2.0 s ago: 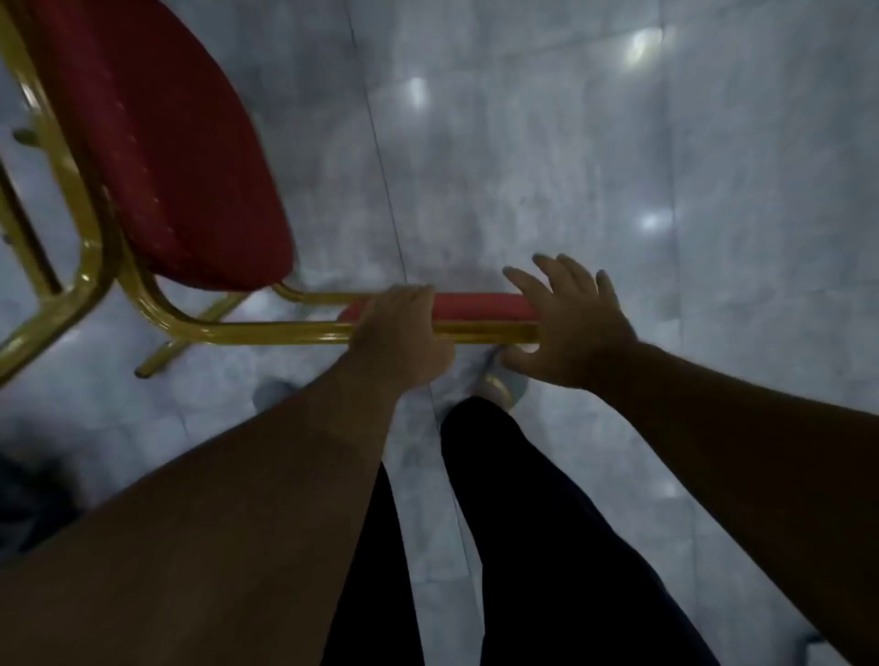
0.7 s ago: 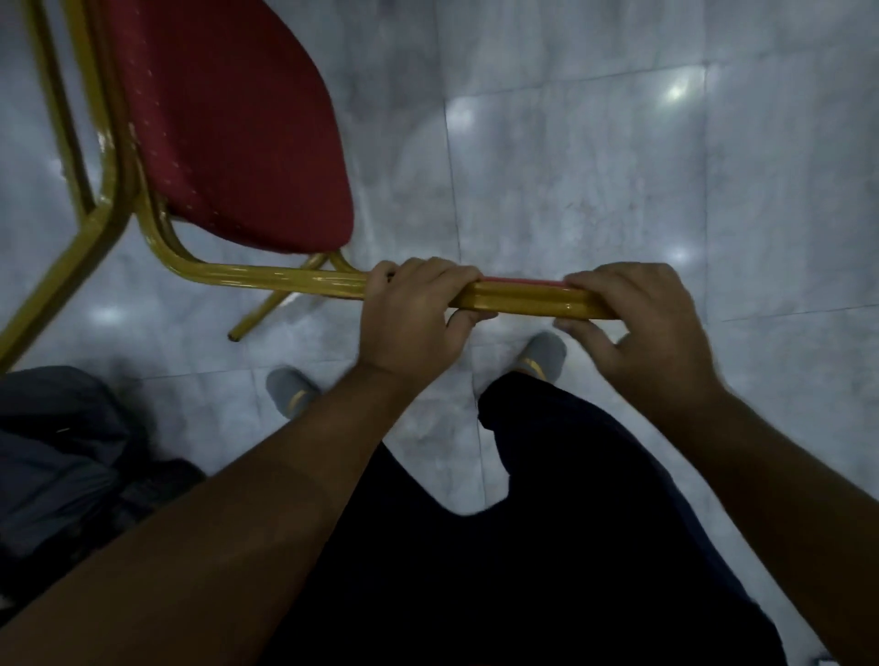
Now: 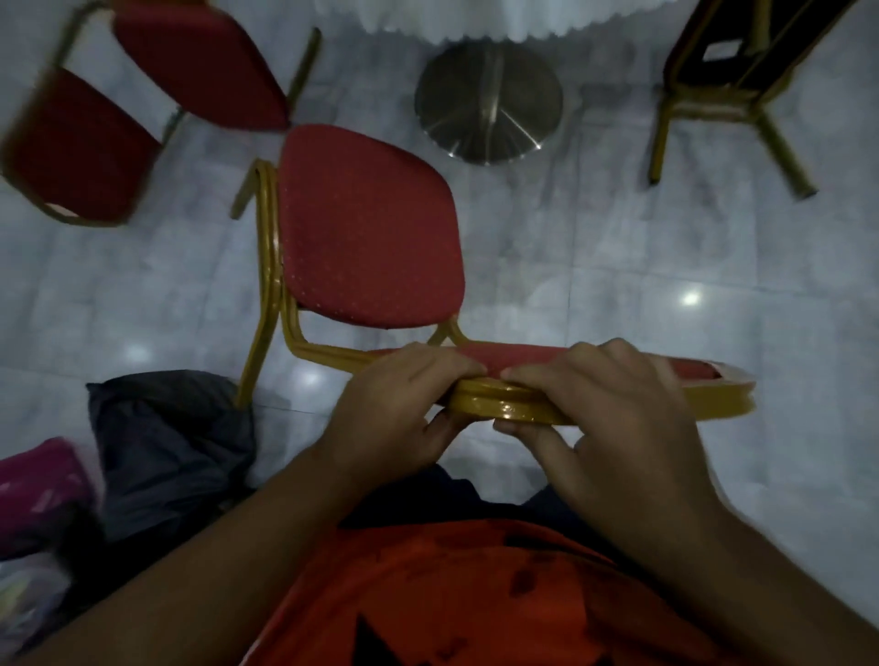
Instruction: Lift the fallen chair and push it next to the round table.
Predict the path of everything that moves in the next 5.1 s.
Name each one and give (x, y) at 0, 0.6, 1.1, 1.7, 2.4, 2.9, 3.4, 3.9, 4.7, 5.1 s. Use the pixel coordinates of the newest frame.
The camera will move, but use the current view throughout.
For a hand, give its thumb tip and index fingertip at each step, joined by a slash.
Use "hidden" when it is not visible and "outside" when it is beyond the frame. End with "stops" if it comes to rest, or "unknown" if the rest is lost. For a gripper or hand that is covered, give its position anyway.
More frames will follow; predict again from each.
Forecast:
red padded chair with gold frame: (378, 282) (160, 329) (123, 330) (309, 234) (421, 161) (430, 99) (430, 79) (425, 66) (410, 191) (410, 191)
left hand: (478, 395)/(476, 368) (264, 493)/(223, 440) (222, 441)/(187, 409) (382, 396)/(347, 343) (432, 238)/(388, 245) (427, 155)/(388, 179) (431, 121)/(393, 150) (431, 116)/(394, 142) (855, 85)/(786, 93) outside
right hand: (505, 417)/(508, 381) (334, 476)/(298, 431) (216, 453)/(277, 385) (376, 384)/(431, 345) (492, 247)/(533, 261) (499, 165)/(537, 191) (505, 125)/(540, 161) (513, 105)/(540, 151) outside outside

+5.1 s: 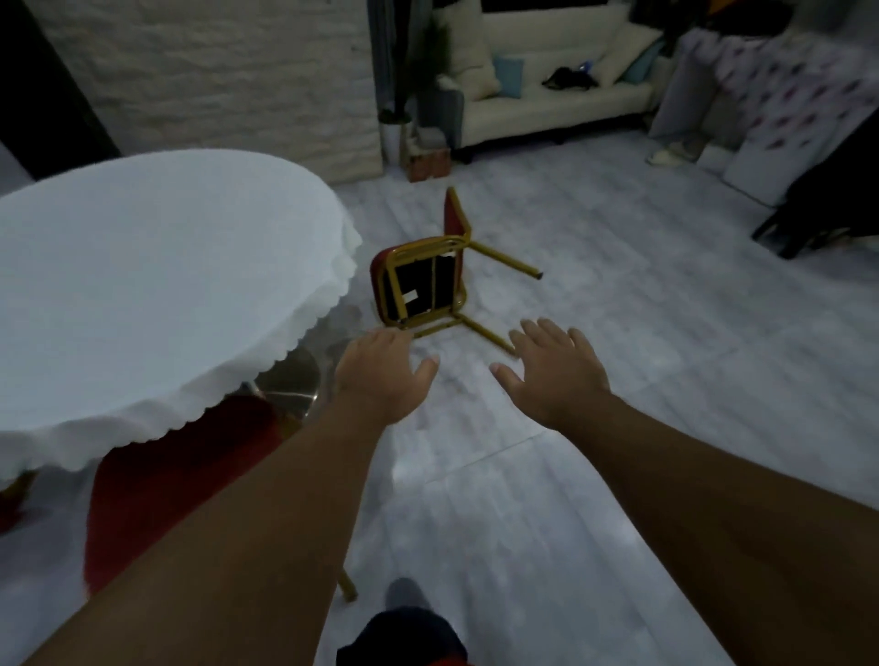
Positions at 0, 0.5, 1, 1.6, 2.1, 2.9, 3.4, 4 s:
red padded chair with gold frame: (426, 279) (426, 279) (426, 279) (426, 279) (426, 279) (426, 279) (435, 279) (442, 298)
left hand: (431, 354)/(404, 341) (540, 241)/(518, 235) (621, 191)/(596, 195) (603, 145)/(583, 148) (575, 120)/(555, 131) (484, 131)/(472, 143) (465, 176)/(453, 185) (456, 192)/(453, 204)
right hand: (495, 357)/(513, 322) (584, 255)/(603, 237) (663, 191)/(669, 179) (633, 133)/(634, 129) (595, 113)/(588, 112) (491, 124)/(480, 128) (464, 171)/(450, 173) (457, 194)/(450, 197)

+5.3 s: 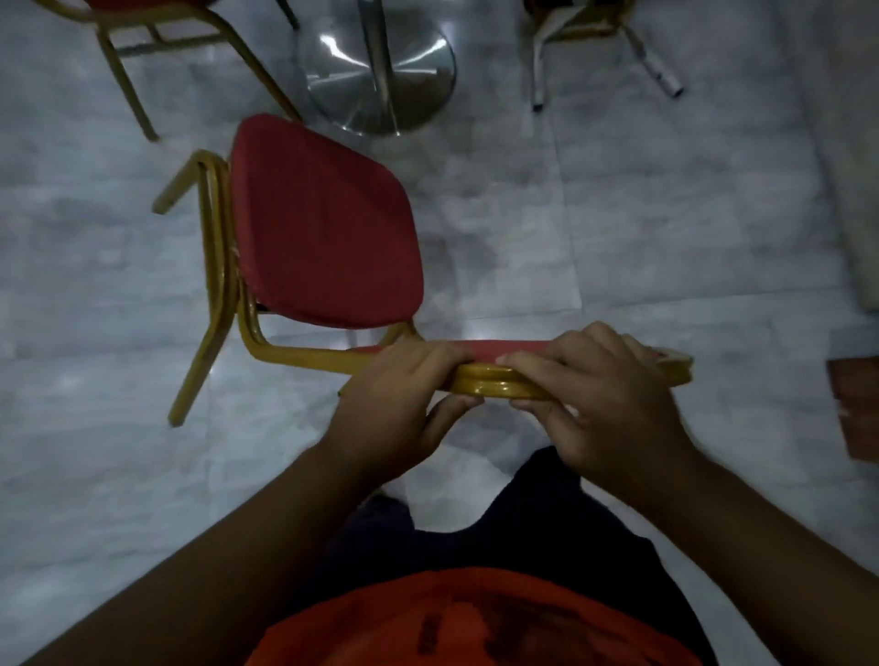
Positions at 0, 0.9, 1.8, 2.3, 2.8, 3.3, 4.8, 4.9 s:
red padded chair with gold frame: (336, 275) (124, 315) (233, 240) (356, 183) (325, 95) (291, 57) outside outside
left hand: (476, 390)/(471, 357) outside (144, 370)/(113, 343) (346, 296)/(307, 278) (270, 70)/(237, 96) (217, 12)/(192, 35) outside outside
right hand: (516, 391)/(511, 356) (92, 548)/(73, 479) (184, 369)/(243, 336) (364, 284)/(385, 260) (331, 67)/(364, 93) (281, 7)/(320, 38) outside outside

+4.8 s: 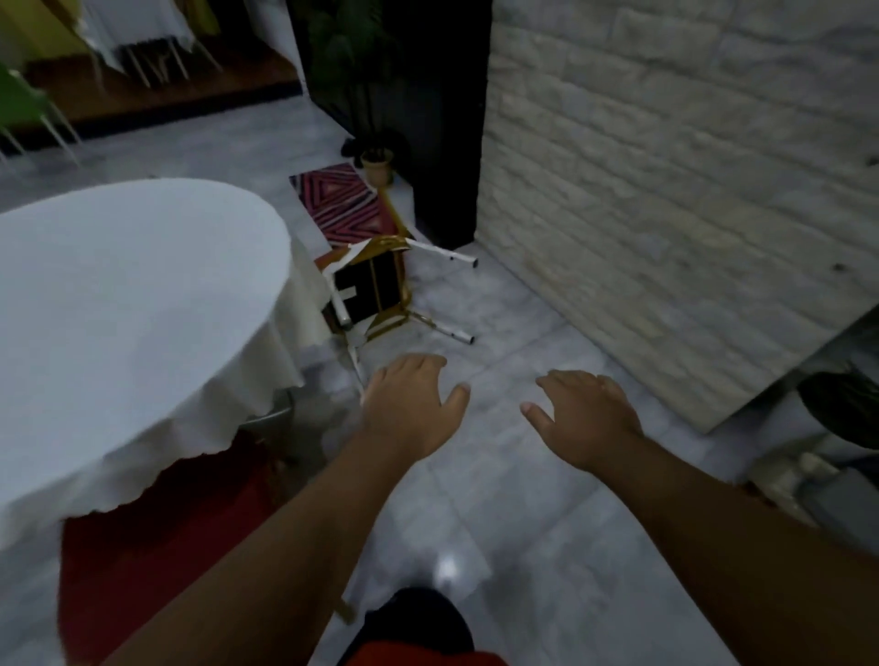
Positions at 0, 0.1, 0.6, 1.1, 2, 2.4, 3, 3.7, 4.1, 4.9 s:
red chair with white-wrapped legs: (368, 286) (368, 286) (368, 286) (368, 286) (368, 286) (368, 286) (379, 289) (392, 296) (386, 282) (389, 258)
left hand: (465, 379)/(444, 354) (486, 339)/(465, 318) (552, 214)/(534, 214) (528, 156)/(510, 161) (447, 118)/(430, 126) (403, 136)/(392, 146) (390, 183)/(384, 190) (386, 195)/(383, 200) (382, 175)/(378, 179) (396, 116)/(392, 120)
right hand: (526, 398)/(539, 372) (538, 353)/(552, 331) (579, 216)/(587, 204) (547, 148)/(548, 141) (449, 109)/(440, 106) (405, 122)/(396, 121) (388, 181)/(374, 182) (384, 192)/(381, 198) (379, 172)/(375, 175) (395, 105)/(388, 112)

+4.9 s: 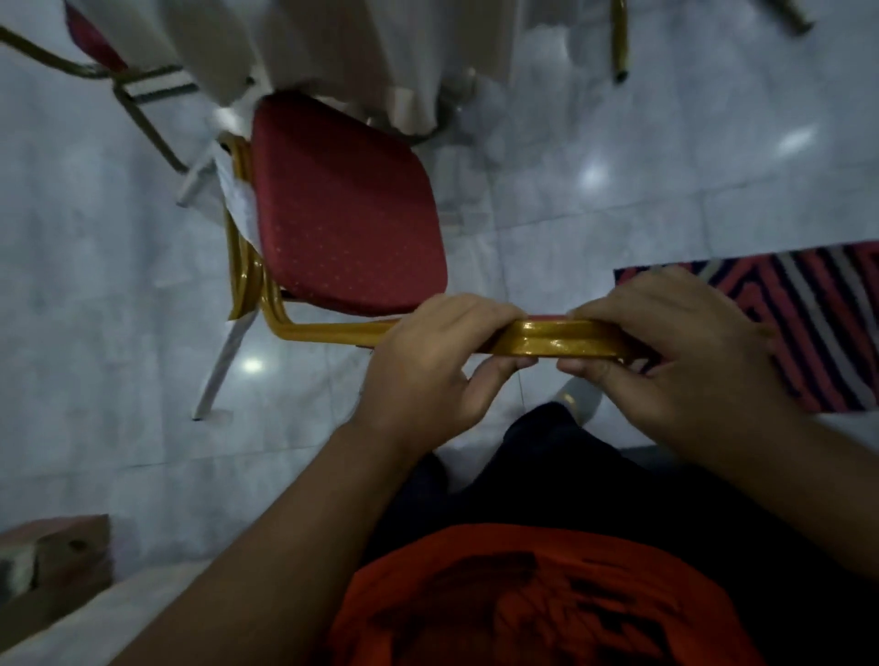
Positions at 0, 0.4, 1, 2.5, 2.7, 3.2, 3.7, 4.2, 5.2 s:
red chair with white-wrapped legs: (357, 261) (215, 319) (107, 381) (264, 202) (243, 180) (188, 152) (276, 116) (437, 19) hidden
left hand: (524, 345)/(516, 324) (191, 492)/(183, 456) outside (213, 335)/(205, 344) (170, 289)/(179, 303) (108, 225)/(131, 246) (306, 142)/(318, 150) outside outside
right hand: (561, 353)/(571, 323) (155, 540)/(196, 491) outside/(33, 574) (262, 333)/(312, 327) (231, 285)/(286, 285) (143, 210)/(239, 227) (360, 188)/(418, 194) outside outside

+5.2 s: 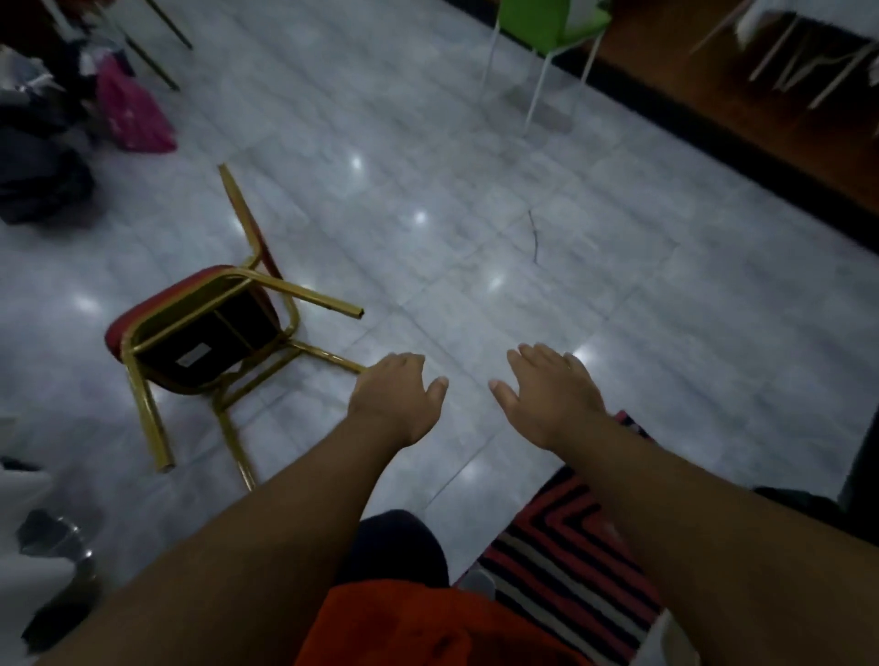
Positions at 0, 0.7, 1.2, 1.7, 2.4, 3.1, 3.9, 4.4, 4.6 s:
red padded chair with gold frame: (206, 327) (206, 327) (206, 327) (206, 327) (240, 312) (232, 301) (245, 286) (287, 305) (307, 324)
left hand: (441, 377)/(416, 355) (385, 143)/(367, 144) (321, 80)/(303, 93) (225, 106)/(216, 125) (229, 176)/(217, 190) (214, 156)/(209, 164) (239, 82)/(231, 89) (307, 59)/(292, 71) (355, 88)/(349, 98)
right hand: (494, 376)/(513, 344) (424, 130)/(432, 119) (332, 61)/(325, 57) (235, 67)/(226, 66) (230, 164)/(207, 169) (212, 152)/(205, 160) (233, 74)/(221, 77) (294, 62)/(280, 77) (336, 64)/(320, 85)

